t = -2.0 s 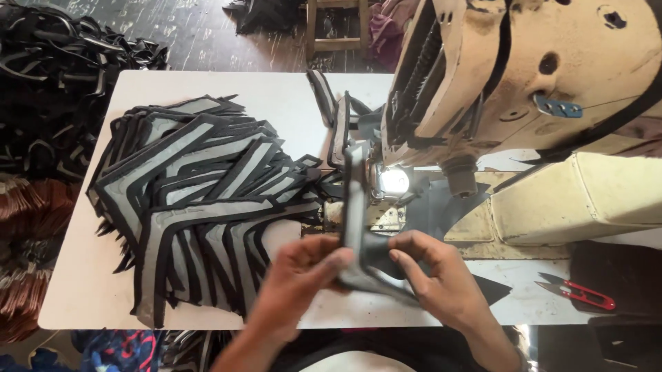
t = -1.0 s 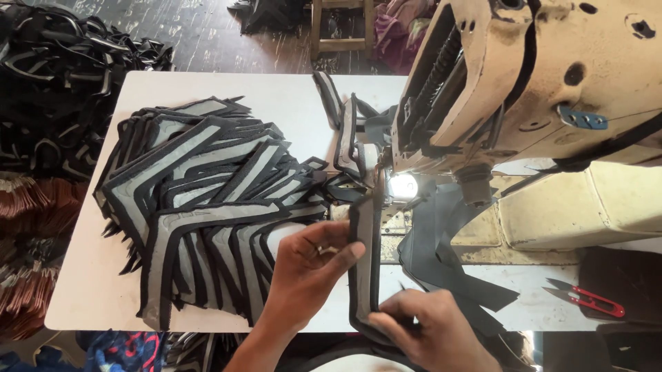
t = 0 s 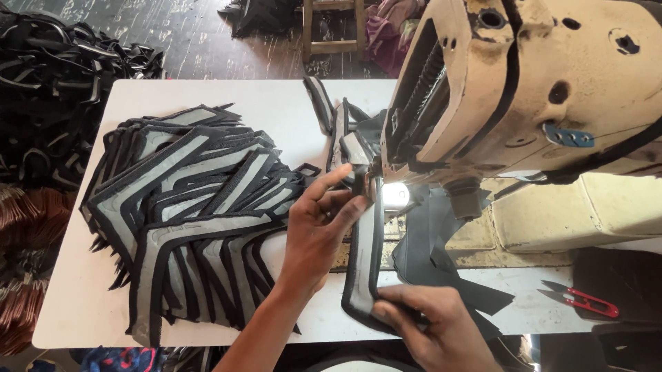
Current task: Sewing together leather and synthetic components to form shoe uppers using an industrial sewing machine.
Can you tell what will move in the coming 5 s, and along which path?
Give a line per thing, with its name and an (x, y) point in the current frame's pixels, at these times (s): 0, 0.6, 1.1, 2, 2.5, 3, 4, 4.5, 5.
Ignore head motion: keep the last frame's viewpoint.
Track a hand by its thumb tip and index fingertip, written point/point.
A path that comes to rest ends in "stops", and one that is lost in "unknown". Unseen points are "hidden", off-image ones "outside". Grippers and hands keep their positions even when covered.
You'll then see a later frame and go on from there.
V-shaped gray and black shoe piece: (361, 281) (367, 217) (361, 206) (357, 128) (368, 130) stops
V-shaped gray and black shoe piece: (161, 237) (161, 237) (161, 237) (161, 237) (161, 237) (176, 234) (272, 260) (265, 253) (357, 268)
black leather lining piece: hidden hidden hidden hidden hidden (426, 249) (421, 249) (442, 283) (378, 264)
left hand: (363, 210)/(351, 169) (362, 240)/(363, 224) (363, 216)/(363, 192) (356, 198)/(361, 187) (328, 196)/(328, 185) (162, 230)/(155, 234) (276, 244)/(292, 225) (252, 232)/(279, 236) (351, 264)/(361, 271)
right hand: (377, 315)/(370, 302) (388, 246)/(375, 233) (377, 245)/(370, 239) (374, 220)/(365, 229) (401, 250)/(403, 245) (436, 283)/(439, 277) (419, 277)/(426, 266) (459, 285)/(454, 264) (388, 275)/(386, 282)

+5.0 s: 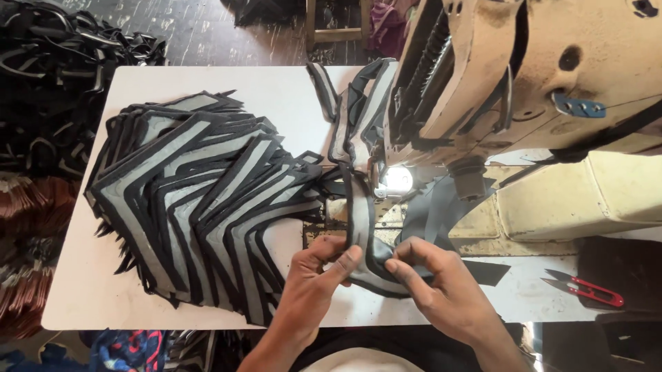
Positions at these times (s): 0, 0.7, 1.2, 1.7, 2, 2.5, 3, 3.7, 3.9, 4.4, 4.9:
V-shaped gray and black shoe piece: (362, 258) (364, 277) (371, 295) (369, 301) (363, 276) (369, 232) (376, 200) (366, 176) (364, 155) (365, 135) (371, 125)
black leather lining piece: (384, 255) (381, 314) hidden hidden hidden hidden hidden hidden hidden hidden hidden
left hand: (356, 254)/(366, 262) (365, 281)/(368, 268) (369, 251)/(366, 226) (374, 224)/(374, 196) (368, 199)/(364, 163) (365, 233)/(367, 209) (367, 201)/(363, 173) (358, 228)/(361, 218) (359, 212)/(363, 201) (357, 157)/(364, 157) (243, 241)/(240, 223)
right hand: (394, 267)/(391, 273) (384, 306)/(378, 300) (389, 340)/(385, 329) (386, 352)/(383, 342) (380, 313)/(373, 306) (384, 257)/(376, 247) (393, 214)/(390, 212) (369, 254)/(362, 256) (374, 233)/(363, 237) (388, 217)/(379, 219) (438, 276)/(442, 270)

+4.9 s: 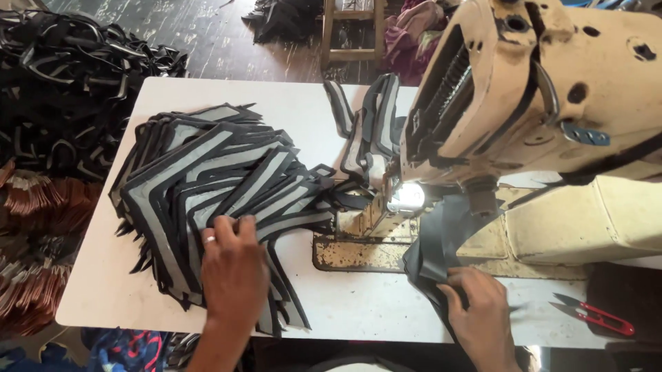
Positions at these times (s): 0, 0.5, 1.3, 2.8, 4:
V-shaped gray and black shoe piece: (248, 229) (356, 275) (373, 299) (379, 242) (376, 195)
black leather lining piece: (437, 248) (380, 267) (385, 328) hidden hidden
left hand: (254, 247)/(252, 229) (349, 259)/(356, 249) (372, 280)/(375, 263) (376, 246)/(379, 227) (367, 251)/(370, 235)
right hand: (443, 290)/(448, 284) (401, 280)/(389, 267) (387, 331)/(385, 326) (391, 274)/(381, 263) (377, 272)/(373, 271)

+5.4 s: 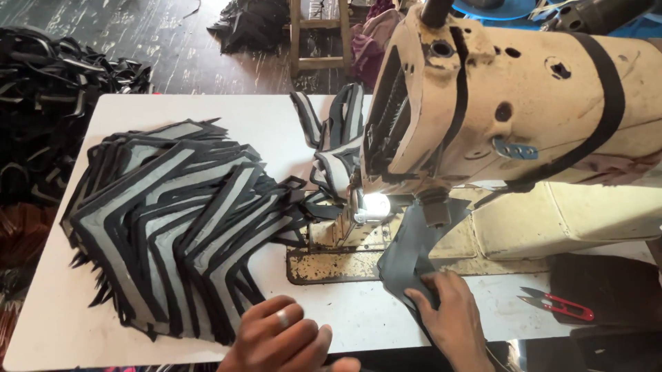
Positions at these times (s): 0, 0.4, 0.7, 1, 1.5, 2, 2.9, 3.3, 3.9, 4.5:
V-shaped gray and black shoe piece: (219, 273) (225, 272) (230, 271) (311, 270) (344, 287) (342, 308) (345, 319) (341, 301) (346, 251) (349, 211)
black leather lining piece: (405, 258) (411, 264) (410, 272) (344, 274) (369, 311) hidden hidden hidden hidden hidden
left hand: (353, 356)/(313, 340) (288, 278)/(275, 277) (236, 281)/(229, 270) (314, 266)/(320, 261) (342, 274)/(352, 277) (344, 287)/(344, 264) (353, 257)/(351, 234) (347, 233)/(345, 208) (341, 257)/(344, 236) (341, 215)/(341, 192)
right hand: (409, 294)/(425, 285) (430, 288)/(427, 288) (424, 284)/(417, 275) (368, 292)/(356, 274) (362, 310)/(356, 300) (355, 338)/(359, 344) outside/(358, 370) (355, 347)/(351, 344) (364, 277)/(352, 264) (361, 247)/(356, 238)

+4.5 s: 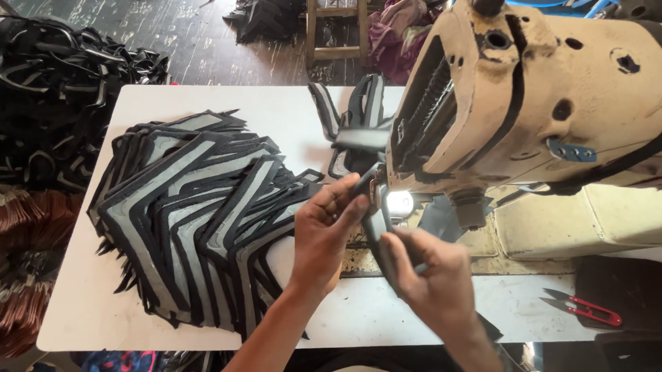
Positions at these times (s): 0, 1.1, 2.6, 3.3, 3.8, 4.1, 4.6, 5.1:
V-shaped gray and black shoe piece: (374, 207) (373, 141) (339, 137) stops
V-shaped gray and black shoe piece: (242, 255) (242, 255) (241, 255) (359, 278) (359, 300) (358, 308) (365, 311) (361, 290)
black leather lining piece: hidden hidden (435, 257) (378, 289) (374, 335) hidden hidden hidden
left hand: (365, 210)/(364, 185) (363, 195)/(368, 190) (265, 256)/(237, 234) (350, 269)/(363, 267) (356, 296)/(360, 276) (357, 271)/(355, 243) (379, 245)/(380, 219) (366, 218)/(359, 180)
right hand: (386, 244)/(380, 235) (384, 225)/(374, 235) (450, 282)/(445, 268) (377, 291)/(367, 281) (373, 329)/(367, 327) (371, 344)/(365, 337) (374, 363)/(382, 366) (371, 329)/(369, 326)

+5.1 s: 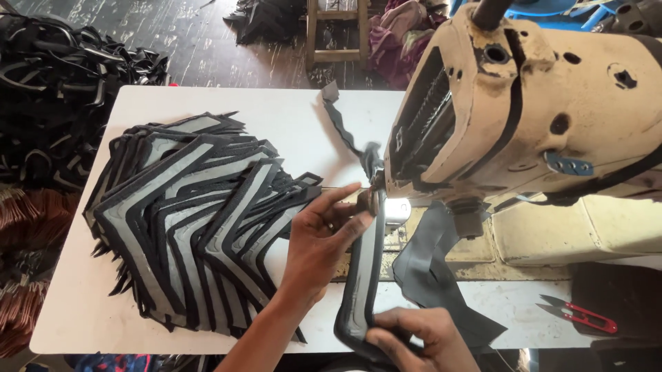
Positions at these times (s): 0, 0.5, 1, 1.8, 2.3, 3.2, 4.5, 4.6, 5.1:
V-shaped gray and black shoe piece: (361, 300) (368, 257) (369, 215) (365, 189) (364, 175) (370, 192) stops
V-shaped gray and black shoe piece: (214, 247) (214, 247) (214, 247) (214, 247) (214, 247) (245, 266) (374, 311) (376, 318) (385, 333)
black leather lining piece: (422, 263) (422, 263) (422, 263) (422, 263) (428, 264) (437, 265) (392, 275) (388, 334) hidden
left hand: (367, 227)/(360, 187) (363, 263)/(367, 242) (362, 218)/(358, 191) (359, 251)/(360, 241) (361, 201)/(358, 196) (243, 248)/(239, 243) (369, 295)/(368, 263) (368, 283)/(366, 251) (372, 274)/(374, 253)
right hand: (370, 340)/(368, 336) (385, 283)/(371, 272) (384, 239)/(382, 236) (371, 273)/(362, 268) (390, 237)/(381, 248) (448, 313)/(451, 294) (387, 332)/(377, 328) (387, 337)/(379, 329) (390, 365)/(384, 359)

